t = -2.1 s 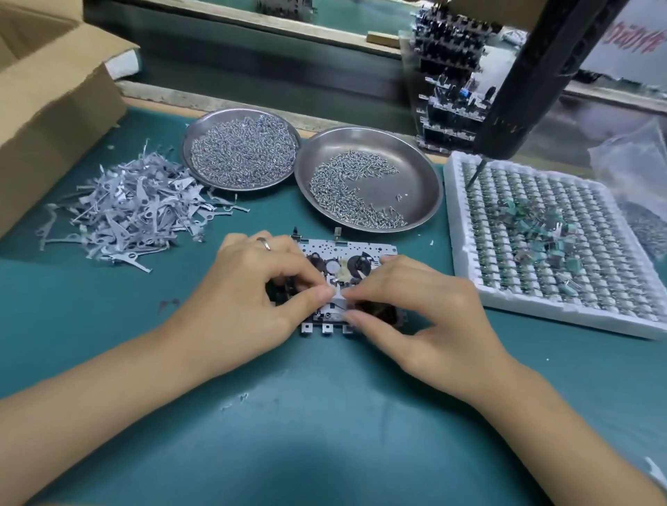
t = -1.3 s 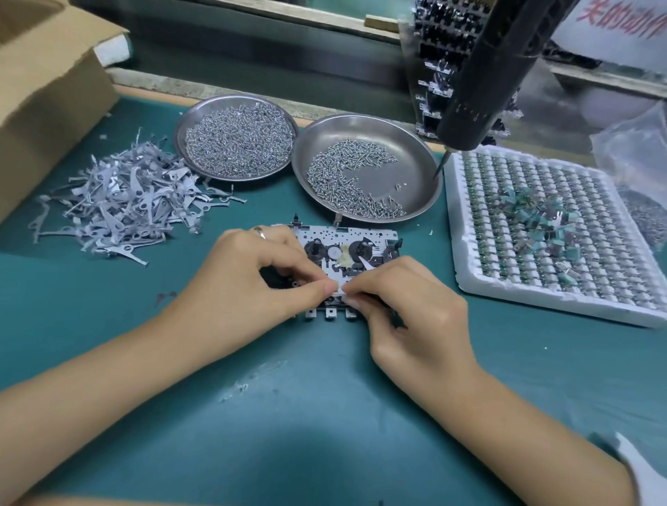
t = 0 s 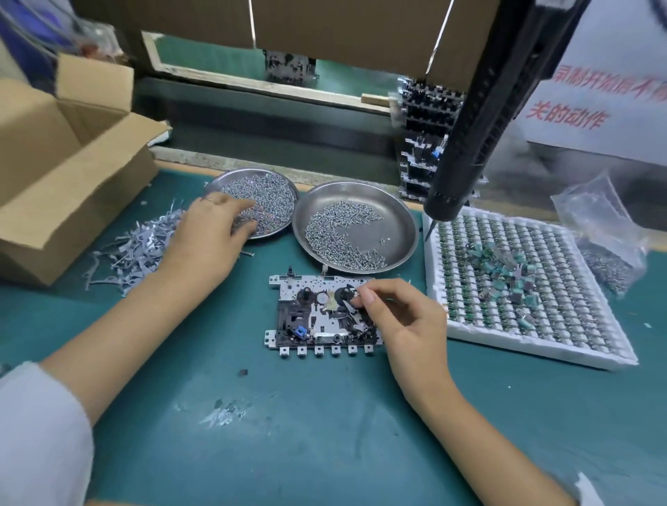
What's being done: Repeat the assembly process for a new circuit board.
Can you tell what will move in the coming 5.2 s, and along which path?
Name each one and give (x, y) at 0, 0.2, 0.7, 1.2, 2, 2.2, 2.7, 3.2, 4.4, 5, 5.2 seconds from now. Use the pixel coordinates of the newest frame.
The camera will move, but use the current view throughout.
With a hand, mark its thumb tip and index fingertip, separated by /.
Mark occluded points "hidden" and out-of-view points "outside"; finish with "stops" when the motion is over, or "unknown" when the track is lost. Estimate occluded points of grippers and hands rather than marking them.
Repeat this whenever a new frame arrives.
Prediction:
left hand: (254, 221)/(250, 200) (256, 217)/(255, 212) (251, 217)/(251, 217) (252, 217)/(249, 219) (251, 211)/(252, 211) (260, 210)/(258, 211) (260, 206)/(258, 207) (300, 245)/(305, 226) (333, 263)/(328, 238) (338, 266)/(332, 243) (341, 272)/(341, 249)
right hand: (361, 292)/(358, 293) (358, 294)/(355, 293) (355, 295)/(352, 296) (366, 251)/(359, 245) (357, 252)/(350, 246) (355, 252)/(347, 243) (347, 248)/(342, 234) (349, 249)/(336, 228) (339, 262)/(341, 247) (334, 269)/(336, 253) (339, 273)/(338, 251)

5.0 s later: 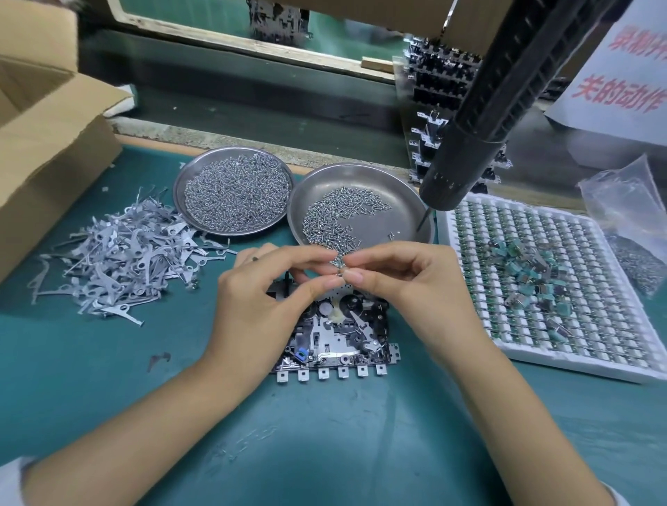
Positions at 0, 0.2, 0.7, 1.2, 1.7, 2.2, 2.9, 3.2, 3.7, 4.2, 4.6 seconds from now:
small green and metal component: hidden hidden hidden (518, 294) (478, 291) (369, 271) (358, 281) (358, 284) (341, 290) (354, 326) (335, 343)
left hand: (347, 277)/(341, 249) (351, 284)/(351, 256) (358, 295)/(353, 242) (340, 279)/(347, 260) (339, 276)/(340, 254) (352, 285)/(356, 261) (356, 290)/(360, 263) (357, 294)/(362, 272) (359, 300)/(354, 262) (365, 326)/(368, 277) (303, 296)/(316, 291)
right hand: (341, 277)/(344, 259) (348, 284)/(347, 257) (351, 295)/(343, 261) (507, 304)/(489, 291) (479, 299)/(466, 272) (377, 280)/(369, 251) (367, 293)/(363, 272) (363, 291)/(359, 273) (358, 301)/(353, 274) (357, 323)/(353, 303) (332, 352)/(328, 345)

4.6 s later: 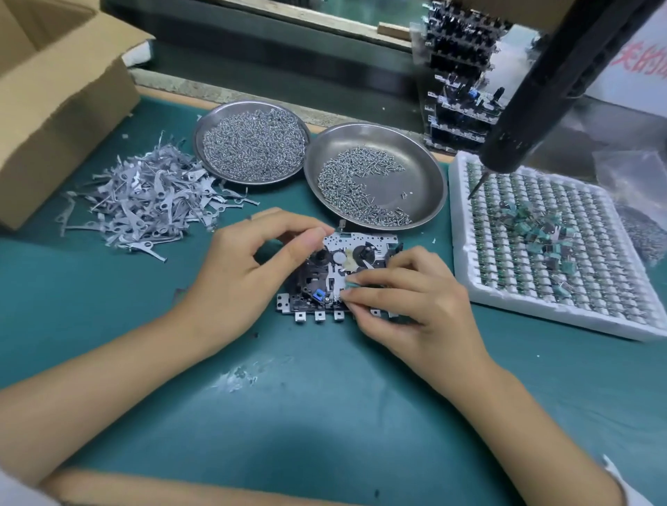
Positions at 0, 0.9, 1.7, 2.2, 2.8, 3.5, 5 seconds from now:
black electric screwdriver: (563, 75) (563, 75) (563, 75) outside (523, 71) (509, 109) (521, 94)
left hand: (324, 233)/(336, 229) (346, 296)/(352, 265) (351, 308)/(357, 286) (353, 308)/(363, 287) (351, 301)/(349, 286) (349, 304)/(352, 288) (348, 307)/(354, 284)
right hand: (347, 292)/(343, 286) (346, 297)/(340, 284) (522, 130)/(610, 80) outside (410, 118)/(420, 113) (413, 126)/(422, 124) (455, 152)/(489, 119)

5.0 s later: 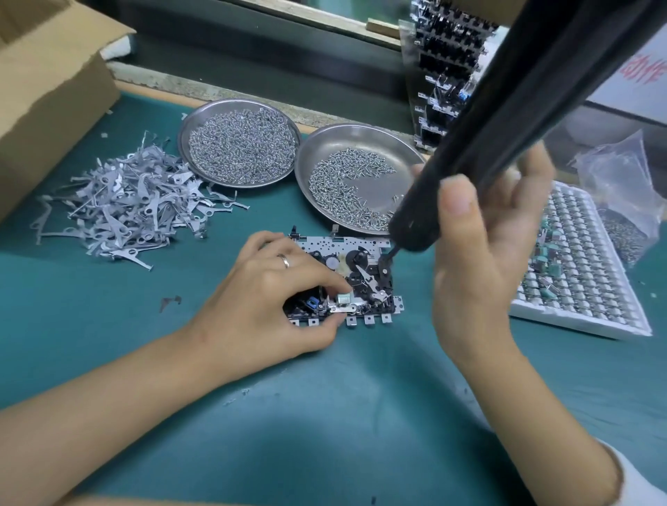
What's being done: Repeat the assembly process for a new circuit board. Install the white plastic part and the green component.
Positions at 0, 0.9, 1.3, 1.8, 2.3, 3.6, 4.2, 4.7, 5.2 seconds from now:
black and silver circuit board mechanism: (342, 280) (343, 281) (342, 282) (341, 282) (357, 311) outside outside outside hidden
black and silver circuit board mechanism: (444, 94) (444, 94) (444, 94) (444, 94) (444, 94) (444, 94) (442, 57) (440, 26) (338, 297)
black electric screwdriver: (516, 104) outside stops
left hand: (342, 314)/(348, 291) (340, 306)/(319, 305) (340, 302)/(309, 303) (346, 307)/(324, 292) (291, 243)/(299, 239) (351, 226)/(343, 215) unknown
right hand: (453, 165)/(485, 131) (379, 263)/(365, 259) (378, 265)/(363, 260) (351, 282)/(340, 268) (302, 372)/(303, 344) (390, 266)/(378, 239) (391, 231)/(408, 172) (395, 229)/(412, 184) (411, 267)/(399, 234)

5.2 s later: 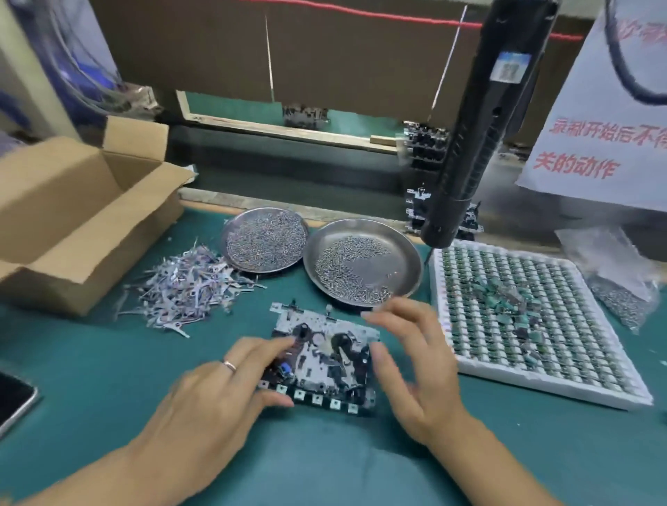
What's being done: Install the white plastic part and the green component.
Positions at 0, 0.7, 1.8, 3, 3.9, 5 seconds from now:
black and silver circuit board mechanism: (323, 358) (316, 346) (323, 344) (322, 347) (328, 348) (330, 351)
left hand: (296, 379)/(294, 336) (224, 296)/(227, 302) (327, 362)/(333, 346) (332, 362)/(331, 348) (333, 366)/(337, 344) (278, 252)/(279, 251)
right hand: (376, 332)/(369, 306) (325, 382)/(315, 346) (342, 350)/(335, 339) (348, 359)/(335, 348) (362, 336)/(354, 327) (369, 320)/(360, 310)

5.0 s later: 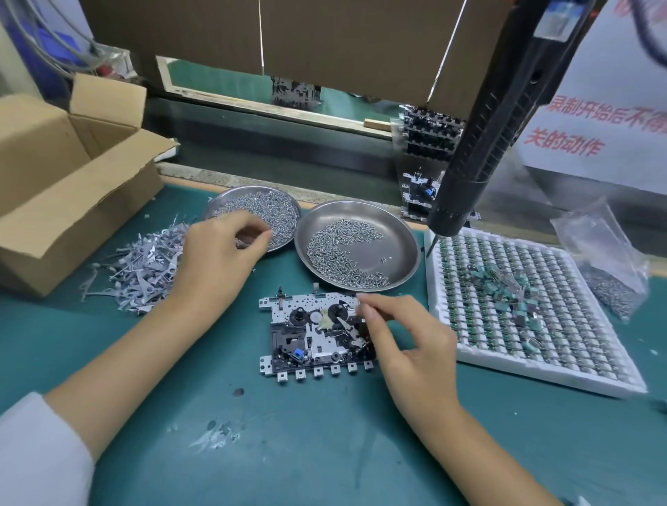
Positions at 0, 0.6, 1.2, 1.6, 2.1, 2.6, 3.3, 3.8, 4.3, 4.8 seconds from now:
small green and metal component: hidden hidden hidden hidden hidden hidden hidden hidden (479, 281) (454, 277)
left hand: (268, 232)/(269, 231) (294, 248)/(291, 233) (327, 281)/(327, 271) (330, 281)/(328, 272) (342, 292)/(340, 281) (343, 296)/(340, 281) (343, 299)/(340, 285) (333, 283)/(337, 268) (319, 270)/(322, 254) (319, 269)/(322, 260)
right hand: (367, 304)/(357, 294) (362, 269)/(360, 265) (358, 261)/(361, 258) (362, 252)/(367, 248) (348, 291)/(349, 279) (346, 293)/(345, 278) (346, 293)/(343, 277) (357, 287)/(348, 265) (499, 289)/(472, 274) (450, 282)/(444, 273)

